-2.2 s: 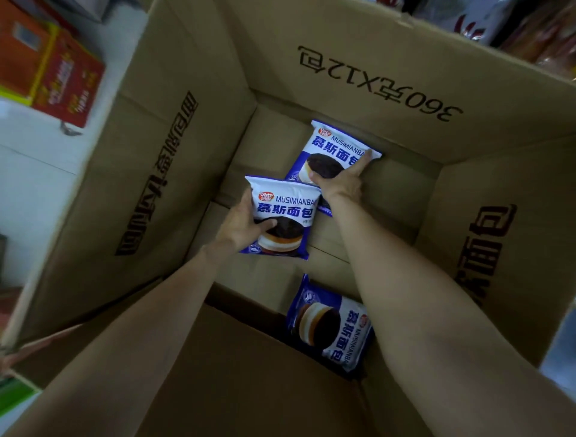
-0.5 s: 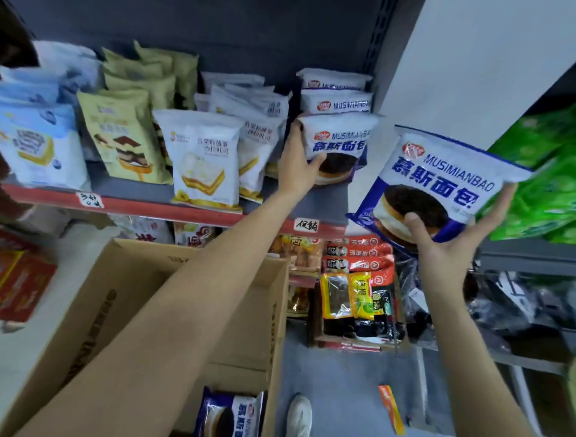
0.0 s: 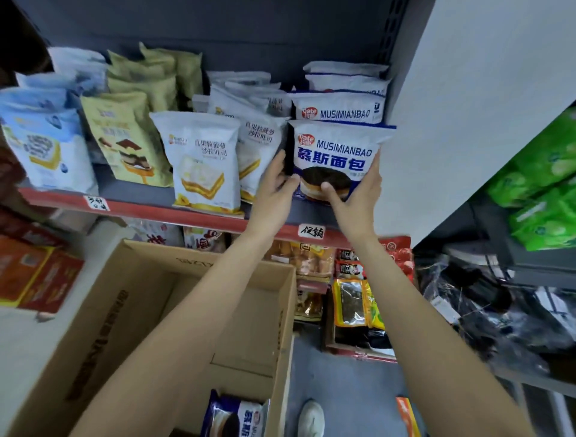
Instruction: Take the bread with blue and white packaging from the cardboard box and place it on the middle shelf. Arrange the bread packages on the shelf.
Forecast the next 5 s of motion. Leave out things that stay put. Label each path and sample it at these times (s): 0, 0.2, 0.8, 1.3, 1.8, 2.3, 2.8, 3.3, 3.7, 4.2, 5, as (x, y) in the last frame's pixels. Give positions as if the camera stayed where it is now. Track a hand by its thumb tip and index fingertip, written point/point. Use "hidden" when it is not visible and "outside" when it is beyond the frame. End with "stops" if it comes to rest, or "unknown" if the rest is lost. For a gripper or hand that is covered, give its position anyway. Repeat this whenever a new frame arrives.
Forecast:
blue and white mousse bread pack: (337, 162) (338, 167) (345, 140) stops
blue and white mousse bread pack: (234, 417) (234, 417) (234, 417) (229, 429) (218, 367) (218, 362) (176, 354) (319, 189) (318, 181) (308, 183) (314, 181)
left hand: (295, 174)/(282, 150) (283, 193)/(273, 168) (159, 390)/(163, 368) (151, 422)/(158, 398) (181, 392)/(180, 352) (204, 384)/(205, 346) (145, 387)/(159, 334) (296, 219)/(286, 185) (302, 197)/(289, 174) (292, 203)/(275, 172) outside
right hand: (320, 178)/(372, 151) (326, 196)/(385, 171) (211, 373)/(206, 360) outside/(219, 383) (218, 373)/(218, 346) (225, 360)/(252, 353) (218, 350)/(230, 324) (351, 296)/(354, 268) (334, 247)/(360, 199) (330, 244)/(349, 200) (417, 129)/(375, 97)

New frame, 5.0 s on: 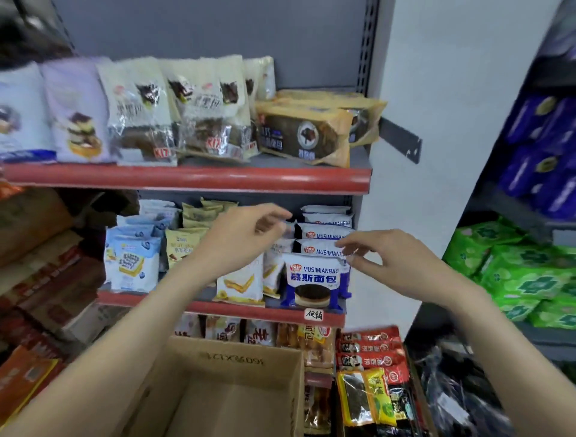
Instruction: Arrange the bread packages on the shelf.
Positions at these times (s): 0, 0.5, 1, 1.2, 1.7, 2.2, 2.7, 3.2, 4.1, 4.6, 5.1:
tan and dark brown bread pack: (303, 134) (312, 136) (330, 138) (329, 136) (325, 134) (328, 136) stops
tan and dark brown bread pack: (347, 113) hidden hidden hidden (319, 99) (329, 98) stops
left hand: (285, 224)/(294, 215) (291, 146)/(294, 78) (324, 142)/(312, 92) (324, 142)/(314, 103) (323, 141)/(316, 102) (324, 138)/(320, 99) (322, 135)/(320, 99) (320, 134)/(319, 102) (320, 136)/(318, 100) (320, 136)/(318, 101) (320, 135)/(317, 105)
right hand: (344, 255)/(332, 244) (305, 128)/(323, 95) (337, 130)/(333, 111) (337, 107)/(328, 105) (298, 94)/(295, 99) (317, 87)/(308, 82) (321, 98)/(304, 96) (328, 103)/(322, 102) (315, 100)/(315, 102) (301, 94)/(296, 96) (306, 97)/(290, 105)

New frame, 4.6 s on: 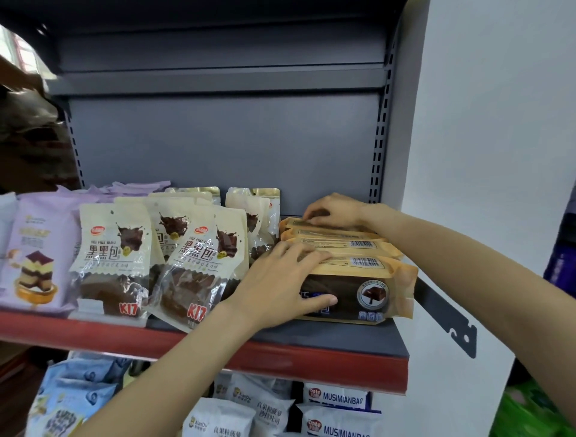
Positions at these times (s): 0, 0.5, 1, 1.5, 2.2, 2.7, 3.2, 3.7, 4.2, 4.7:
tan and dark brown bread pack: (313, 225) (326, 227) (321, 221) stops
cream chocolate bread bag: (200, 268) (200, 268) (200, 268) (200, 268) (200, 268) (200, 268) (209, 267) (221, 267) (214, 266) (203, 272)
cream chocolate bread bag: (249, 219) (249, 219) (249, 219) (249, 219) (249, 219) (249, 219) (249, 219) (249, 219) (256, 217) (262, 221)
left hand: (337, 292)/(333, 245) (337, 295)/(330, 249) (344, 300)/(343, 241) (342, 311)/(335, 236) (350, 307)/(337, 235) (227, 273)/(240, 241) (217, 306)/(209, 242) (232, 264)/(219, 209) (245, 196)/(242, 192) (243, 204)/(239, 206)
right hand: (309, 221)/(303, 221) (314, 223)/(296, 228) (322, 226)/(317, 233) (327, 242)/(317, 236) (359, 277)/(346, 250) (338, 255)/(321, 222) (251, 256)/(244, 233) (285, 208)/(274, 201) (255, 202)/(271, 205) (260, 195)/(261, 199)

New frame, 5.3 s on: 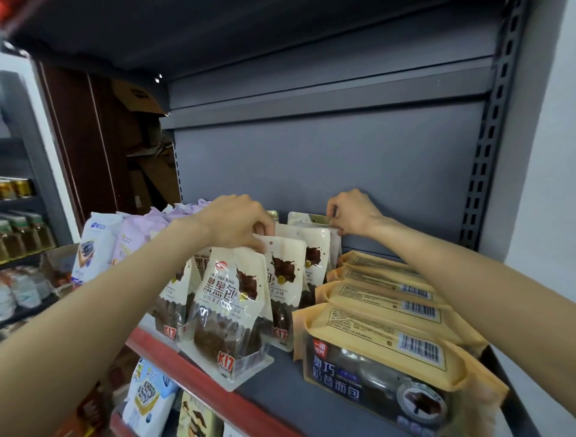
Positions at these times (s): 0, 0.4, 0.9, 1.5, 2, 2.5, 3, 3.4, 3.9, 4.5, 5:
cream chocolate bread bag: (229, 315) (229, 315) (231, 309) (263, 301) (249, 308) (255, 312) (254, 314) (253, 314) (244, 314) stops
cream chocolate bread bag: (283, 284) (285, 281) (282, 288) (287, 280) (290, 273) (290, 273) (290, 273) (297, 267) (294, 256) stops
cream chocolate bread bag: (313, 254) (313, 254) hidden hidden (316, 249) (318, 246) (317, 251) (317, 244) (317, 236) stops
cream chocolate bread bag: (176, 302) (176, 302) (176, 302) (176, 302) (176, 302) (176, 302) (176, 302) (176, 302) (171, 290) (183, 284) (183, 286)
left hand: (271, 246)/(272, 239) (275, 243)/(279, 235) (212, 241)/(230, 222) (254, 347)/(273, 299) (242, 354)/(241, 261) (254, 353)/(248, 260) (254, 329)/(240, 251) (255, 326)/(243, 251) (165, 287)/(142, 240) (192, 301)/(178, 250) (193, 306)/(177, 246)
right hand: (333, 221)/(329, 221) (332, 208)/(330, 207) (277, 262)/(273, 243) (297, 251)/(280, 249) (324, 241)/(316, 223) (328, 240)/(316, 225) (301, 232)/(297, 227) (307, 257)/(288, 241) (247, 218)/(240, 215) (223, 230)/(213, 233) (245, 208)/(245, 207)

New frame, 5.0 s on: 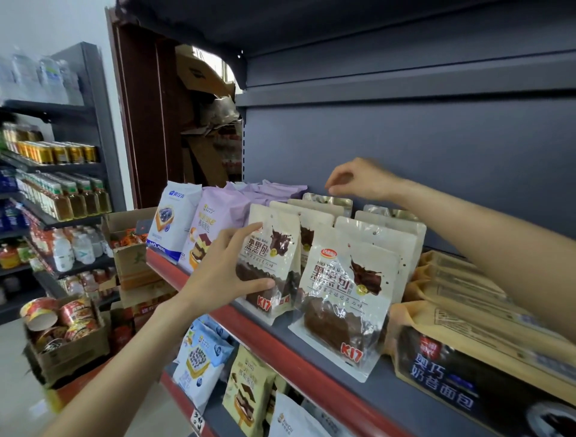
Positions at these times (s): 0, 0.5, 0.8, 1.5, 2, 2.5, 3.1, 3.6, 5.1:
purple mousse bread pack: (211, 230) (211, 230) (211, 230) (211, 230) (211, 230) (211, 230) (211, 230) (211, 230) (190, 234)
left hand: (278, 284)/(264, 222) (277, 287)/(273, 223) (277, 287)/(272, 224) (278, 286)/(271, 225) (279, 285)/(271, 226) (281, 289)/(272, 234) (274, 283)/(262, 235) outside/(192, 421) (152, 265)/(158, 224)
right hand: (328, 193)/(327, 192) (341, 197)/(338, 193) (354, 204)/(343, 208) (333, 217)/(328, 207) (311, 199)/(314, 201) (320, 222)/(311, 209) (332, 202)/(325, 191) outside (167, 274)/(198, 231)

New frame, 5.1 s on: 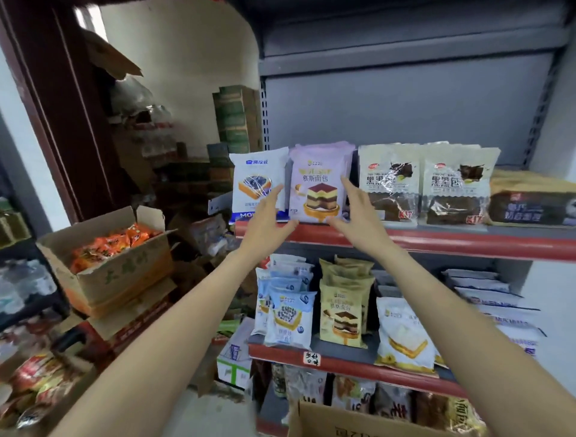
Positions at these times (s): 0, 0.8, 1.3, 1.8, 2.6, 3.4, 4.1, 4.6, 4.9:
cream chocolate bread bag: hidden hidden hidden hidden (382, 144) (383, 145) (370, 142) hidden hidden
purple mousse bread pack: hidden (317, 139) (317, 139) (317, 139) (317, 139) (317, 139) (317, 139) (320, 144) (324, 149)
left hand: (297, 217)/(281, 183) (333, 207)/(305, 157) (319, 210)/(306, 164) (319, 155)/(324, 141) (368, 146)/(373, 145) (372, 143)/(375, 144) (321, 116)/(328, 114) (300, 146)/(304, 142) (308, 151)/(310, 152)
right hand: (326, 216)/(343, 174) (323, 208)/(331, 161) (333, 211)/(337, 165) (384, 158)/(375, 146) (398, 148)/(395, 149) (398, 151)/(394, 154) (378, 133)/(370, 130) (337, 138)/(332, 134) (337, 152)/(334, 149)

